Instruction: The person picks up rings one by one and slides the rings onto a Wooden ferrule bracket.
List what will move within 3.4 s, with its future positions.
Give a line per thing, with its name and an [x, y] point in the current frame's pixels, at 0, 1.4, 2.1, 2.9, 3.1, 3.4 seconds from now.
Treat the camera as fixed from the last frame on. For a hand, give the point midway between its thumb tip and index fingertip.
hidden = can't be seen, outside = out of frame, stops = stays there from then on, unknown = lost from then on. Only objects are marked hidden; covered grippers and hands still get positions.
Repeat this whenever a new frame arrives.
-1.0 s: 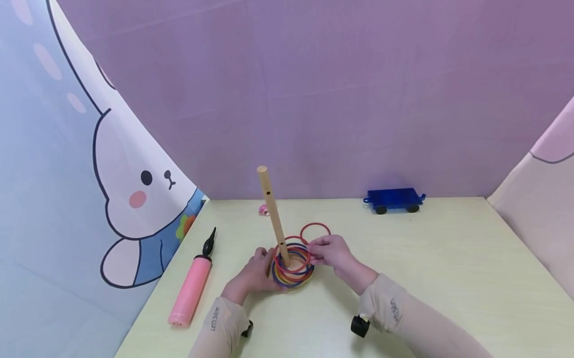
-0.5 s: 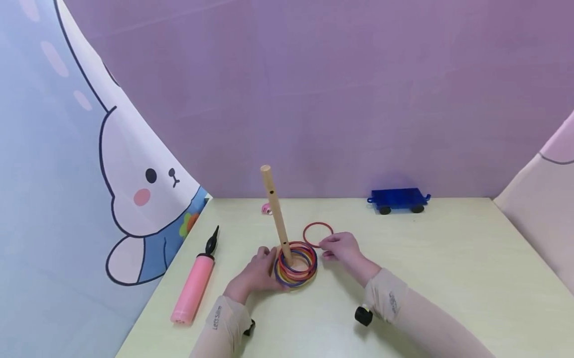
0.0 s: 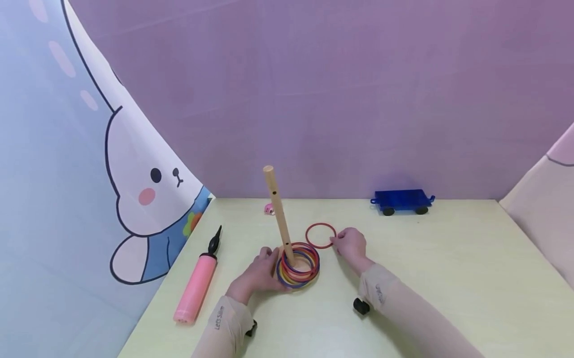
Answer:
red plastic ring: [321, 236] [343, 258] [341, 256] [315, 223] [304, 211] [291, 197]
right hand: [332, 240] [356, 255] [356, 251] [333, 216] [325, 205] [312, 191]

